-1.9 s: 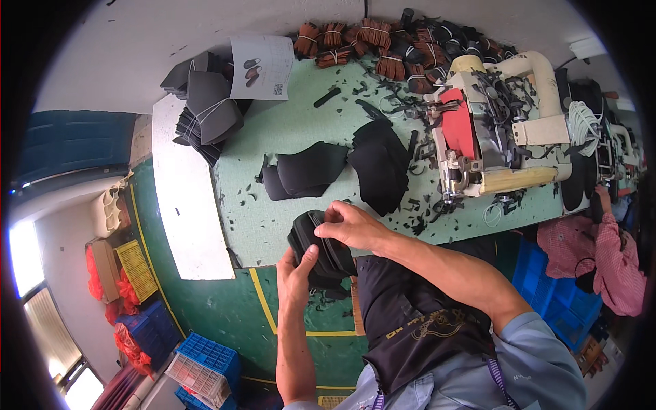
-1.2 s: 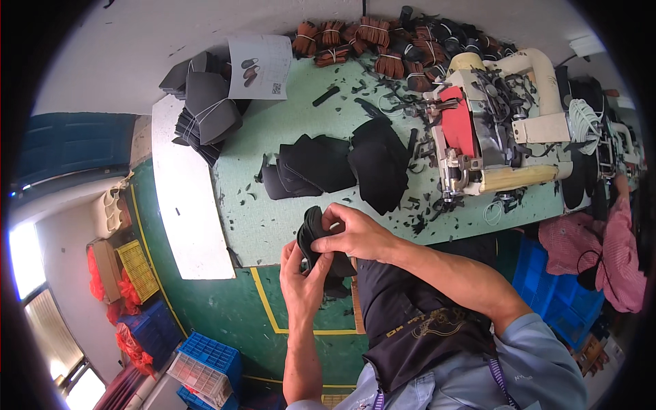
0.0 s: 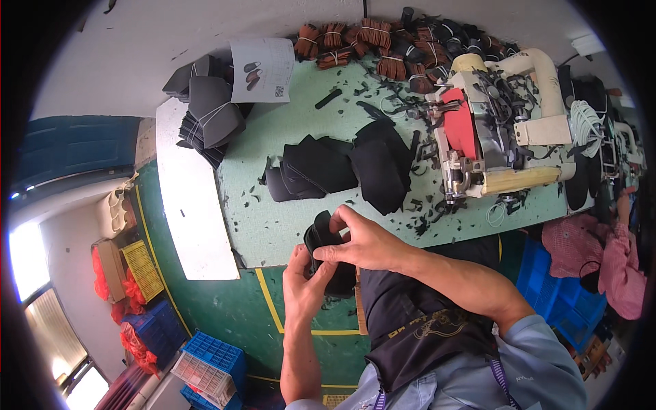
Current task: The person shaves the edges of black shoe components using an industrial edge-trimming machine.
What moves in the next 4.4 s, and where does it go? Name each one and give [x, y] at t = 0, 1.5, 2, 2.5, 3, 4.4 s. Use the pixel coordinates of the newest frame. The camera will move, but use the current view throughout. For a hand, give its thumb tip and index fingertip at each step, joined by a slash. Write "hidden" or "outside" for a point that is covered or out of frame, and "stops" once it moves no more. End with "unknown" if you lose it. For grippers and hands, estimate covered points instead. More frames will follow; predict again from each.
stack of black shoe pieces: [322, 242] [307, 201] [313, 177] stops
stack of black shoe pieces: [381, 166] [379, 177] [373, 168] [376, 224] [384, 238] [452, 212]
left hand: [331, 258]/[325, 245] [294, 215]/[290, 210] [382, 200]/[367, 191] [378, 246]/[361, 215] [372, 251]/[369, 221] [446, 192]/[433, 178]
right hand: [319, 257]/[335, 230] [389, 174]/[392, 172] [372, 176]/[396, 150] [400, 238]/[389, 210] [405, 238]/[391, 214] [476, 232]/[465, 213]

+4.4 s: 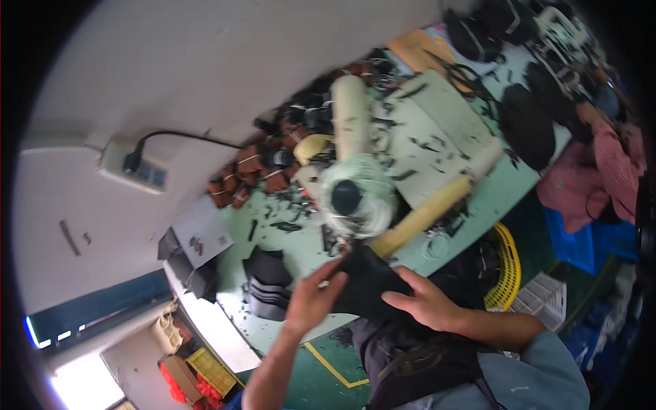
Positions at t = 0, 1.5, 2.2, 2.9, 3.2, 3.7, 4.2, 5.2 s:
stack of black shoe pieces: [366, 284] [386, 256] [392, 254] [396, 249] [396, 249] [397, 248] [398, 248] [409, 244]
left hand: [345, 276]/[341, 263] [354, 239]/[344, 227] [355, 238]/[350, 229] [362, 244]/[353, 232] [358, 242]/[351, 234] [359, 240]/[351, 236] [352, 246]/[345, 239] [355, 245]/[347, 240]
right hand: [385, 298]/[380, 279] [413, 264]/[405, 248] [417, 263]/[410, 241] [423, 258]/[414, 237] [424, 258]/[416, 234] [423, 258]/[415, 234] [424, 259]/[416, 234] [432, 262]/[423, 236]

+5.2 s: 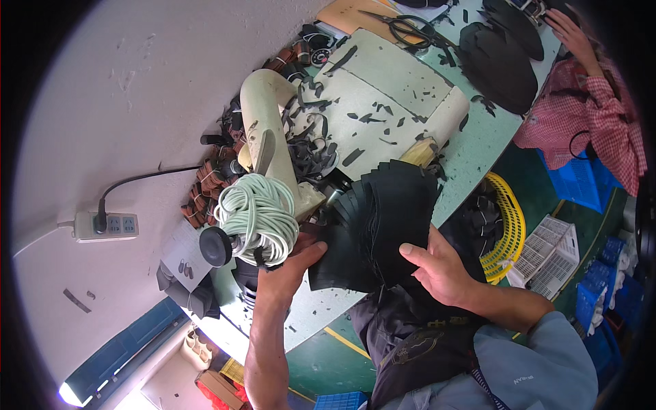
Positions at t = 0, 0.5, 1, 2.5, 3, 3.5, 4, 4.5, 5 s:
stack of black shoe pieces: [377, 228] [381, 227] [391, 221] [397, 349] [341, 283] [348, 255] [354, 252] [370, 243] [365, 248]
left hand: [322, 240]/[315, 235] [324, 234]/[318, 233] [325, 239]/[322, 242] [377, 352]/[370, 328] [329, 254]/[323, 245] [316, 240]/[314, 229] [326, 233]/[319, 227] [330, 241]/[318, 228] [323, 245]/[310, 225]
right hand: [403, 246]/[392, 216] [408, 244]/[399, 210] [416, 245]/[410, 208] [419, 352]/[393, 324] [345, 284]/[337, 273] [358, 257]/[344, 257] [366, 253]/[354, 245] [377, 252]/[372, 228] [376, 247]/[369, 227]

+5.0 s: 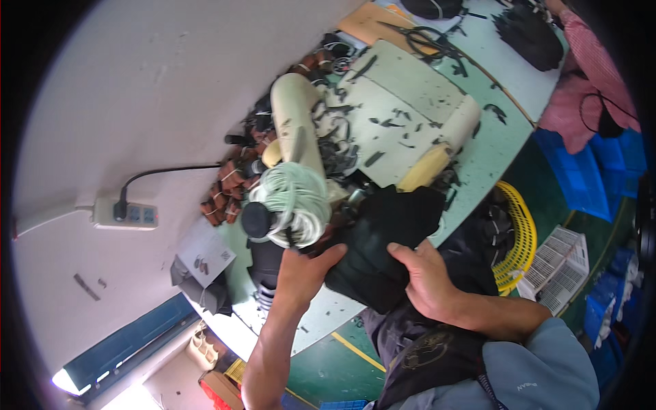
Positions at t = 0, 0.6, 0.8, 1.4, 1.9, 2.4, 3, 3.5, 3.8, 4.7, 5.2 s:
stack of black shoe pieces: [383, 246] [381, 246] [378, 252] [380, 250] [377, 255] [383, 246] [384, 251] [388, 241] [387, 248] [392, 250] [400, 245]
left hand: [344, 242]/[331, 223] [344, 233]/[339, 232] [342, 230]/[335, 230] [341, 237]/[334, 226] [339, 237]/[332, 232] [340, 233]/[335, 225] [345, 231]/[338, 228] [336, 235]/[333, 226] [343, 234]/[338, 232] stops
right hand: [394, 245]/[389, 227] [395, 253]/[386, 238] [396, 255]/[386, 241] [395, 255]/[384, 248] [396, 262]/[385, 250] [399, 256]/[389, 246] [400, 260]/[388, 248] [404, 254]/[395, 239] [403, 265]/[393, 249] [410, 270]/[397, 252] [410, 277]/[400, 248]

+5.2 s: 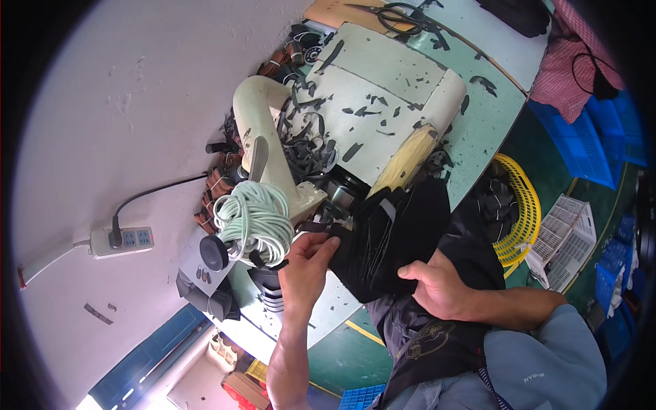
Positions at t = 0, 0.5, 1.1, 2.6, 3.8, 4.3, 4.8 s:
stack of black shoe pieces: [390, 239] [397, 229] [431, 345] [328, 271] [334, 269] stops
bunch of trimmed black shoe pieces: hidden hidden hidden hidden [401, 239] [374, 200] [375, 202]
left hand: [333, 242]/[327, 235] [352, 261]/[342, 240] [407, 352]/[406, 316] [326, 250]/[332, 243] [328, 239]/[327, 219] [331, 247]/[328, 237] [325, 245]/[324, 227]
right hand: [402, 273]/[388, 244] [414, 264]/[400, 238] [450, 349]/[416, 325] [388, 201]/[386, 184] [421, 205]/[402, 213] [399, 176]/[385, 173] [402, 175]/[382, 175]

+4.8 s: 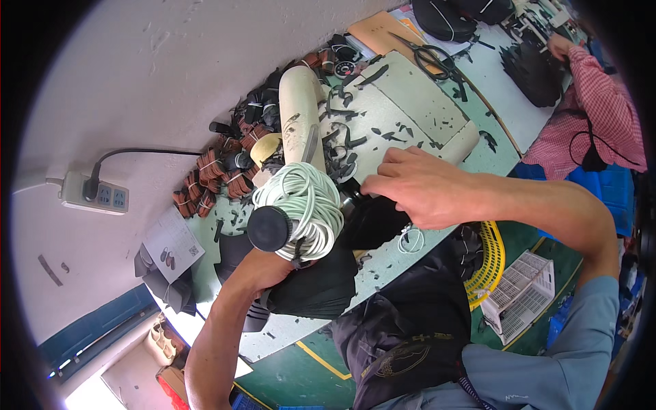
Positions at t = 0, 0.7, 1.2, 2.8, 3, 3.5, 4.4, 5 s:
bunch of trimmed black shoe pieces: [373, 222] [376, 233] [370, 228] [398, 238] [377, 226] [382, 225] [389, 225] [402, 228]
left hand: [313, 255]/[312, 237] [323, 247]/[319, 235] [319, 252]/[314, 239] [322, 243]/[316, 223] [318, 254]/[314, 226] [319, 251]/[308, 221] [312, 256]/[308, 243] [306, 251]/[301, 224]
right hand: [404, 202]/[386, 198] [400, 207]/[375, 205] [401, 206]/[376, 201] [416, 205]/[381, 209] [414, 206]/[385, 202] [418, 205]/[385, 200] [426, 201]/[386, 201] [424, 197]/[385, 203]

